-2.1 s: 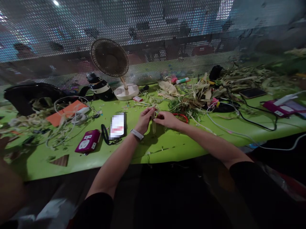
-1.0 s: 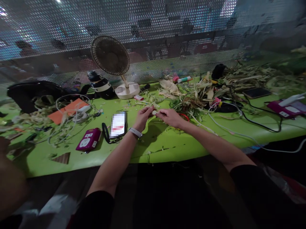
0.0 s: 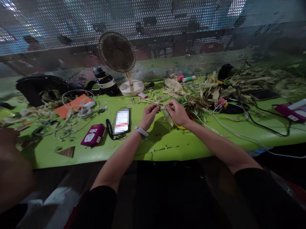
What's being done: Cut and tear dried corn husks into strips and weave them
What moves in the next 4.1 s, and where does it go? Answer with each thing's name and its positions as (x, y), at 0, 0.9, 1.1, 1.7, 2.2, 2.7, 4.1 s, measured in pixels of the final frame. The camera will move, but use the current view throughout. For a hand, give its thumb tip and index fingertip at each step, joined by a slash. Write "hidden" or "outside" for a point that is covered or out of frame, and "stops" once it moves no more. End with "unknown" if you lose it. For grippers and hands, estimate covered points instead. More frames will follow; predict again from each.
right hand: (165, 106)/(167, 108) (164, 105)/(168, 108) (164, 106)/(167, 108) (163, 107)/(167, 109) (165, 106)/(165, 109) (163, 109)/(166, 110) (162, 99)/(162, 107)

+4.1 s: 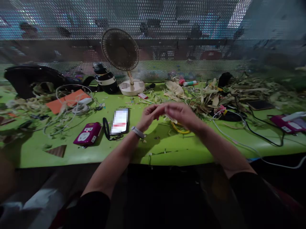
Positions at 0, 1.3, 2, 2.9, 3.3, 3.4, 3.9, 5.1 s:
pale dried corn husk strips: (167, 114) (168, 114) (166, 112) (168, 115) (168, 116) (167, 116) (162, 108) (161, 110)
left hand: (163, 108)/(163, 110) (169, 112)/(167, 115) (168, 114)/(168, 110) (168, 117)/(166, 118) (170, 117)/(166, 120) (170, 117)/(166, 119) (162, 106)/(159, 110) (159, 106)/(158, 109)
right hand: (166, 102)/(164, 109) (169, 102)/(170, 103) (166, 105)/(167, 107) (166, 106)/(167, 107) (164, 107)/(165, 108) (165, 106)/(165, 108) (164, 106)/(166, 103) (165, 114)/(166, 115)

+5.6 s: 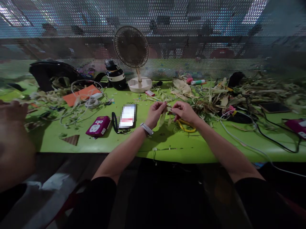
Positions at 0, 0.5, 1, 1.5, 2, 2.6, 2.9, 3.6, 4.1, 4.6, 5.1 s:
pale dried corn husk strips: (168, 109) (167, 109) (169, 103) (166, 106) (171, 104) (175, 104) (175, 104) (173, 105) (172, 105) (168, 106) (172, 108)
left hand: (168, 103)/(165, 107) (168, 103)/(167, 105) (169, 103)/(167, 106) (169, 106)/(167, 106) (172, 106)/(169, 107) (175, 109)/(173, 106) (174, 109)/(172, 107) (172, 106)/(169, 107) (171, 105)/(168, 106) (170, 105)/(166, 107) (174, 113)/(172, 110)
right hand: (171, 110)/(173, 111) (172, 108)/(174, 111) (174, 107)/(172, 100) (166, 116)/(161, 116) (173, 104)/(172, 104) (178, 100)/(177, 102) (177, 101)/(177, 103) (174, 99)/(172, 110) (176, 110)/(178, 109) (172, 109)/(175, 110) (172, 107)/(173, 107)

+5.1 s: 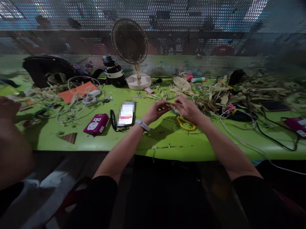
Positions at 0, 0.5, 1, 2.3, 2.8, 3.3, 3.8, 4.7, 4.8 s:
pale dried corn husk strips: (172, 106) (171, 108) (169, 111) (165, 103) (168, 104) (169, 104) (170, 108) stops
left hand: (174, 111)/(171, 108) (171, 103)/(169, 105) (172, 107)/(169, 110) (165, 101)/(160, 103) (170, 104)/(164, 103) (172, 106)/(164, 105) (173, 109)/(166, 106) (175, 109)/(166, 104) (175, 110)/(166, 105)
right hand: (172, 105)/(173, 105) (173, 102)/(175, 103) (170, 109)/(170, 110) (178, 100)/(177, 95) (177, 100)/(176, 99) (173, 99)/(173, 104) (172, 107)/(174, 108) (172, 104)/(173, 102) (172, 104)/(172, 103)

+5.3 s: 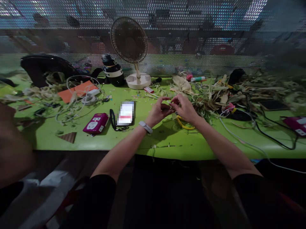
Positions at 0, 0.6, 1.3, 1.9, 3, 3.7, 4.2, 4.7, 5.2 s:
pale dried corn husk strips: (172, 107) (169, 104) (170, 109) (168, 107) (174, 111) (176, 113) (176, 115) (176, 114) (172, 107)
left hand: (177, 112)/(170, 101) (171, 101)/(168, 105) (172, 102)/(169, 105) (165, 96)/(162, 103) (179, 115)/(172, 121) (180, 113)/(177, 114) (184, 121)/(179, 123) (181, 113)/(179, 116) (172, 103)/(170, 105)
right hand: (170, 103)/(172, 103) (168, 104)/(172, 101) (170, 106)/(172, 107) (173, 106)/(174, 107) (170, 102)/(171, 104) (173, 97)/(176, 101) (171, 99)/(173, 103) (174, 94)/(174, 101) (173, 104)/(177, 107)

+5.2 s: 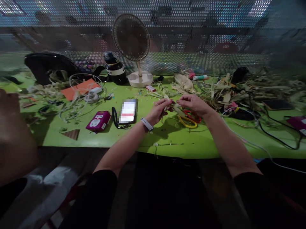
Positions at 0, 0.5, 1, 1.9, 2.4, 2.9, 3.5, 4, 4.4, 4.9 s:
pale dried corn husk strips: (174, 106) (173, 107) (175, 107) (168, 99) (167, 99) (167, 101) (166, 99) (173, 103) (175, 106) (168, 114)
left hand: (174, 101)/(171, 103) (175, 101)/(175, 107) (175, 101)/(175, 106) (170, 98)/(165, 100) (168, 97)/(166, 98) (170, 97)/(169, 97) (171, 99)/(170, 98) (178, 107)/(177, 109) (178, 110)/(179, 113) (178, 115)/(175, 116)
right hand: (175, 103)/(179, 105) (174, 100)/(179, 103) (179, 93)/(181, 94) (178, 99)/(180, 102) (167, 111)/(168, 111) (167, 112)/(169, 115) (173, 105)/(175, 108) (173, 96)/(172, 103) (173, 97)/(171, 100) (168, 112)/(162, 109)

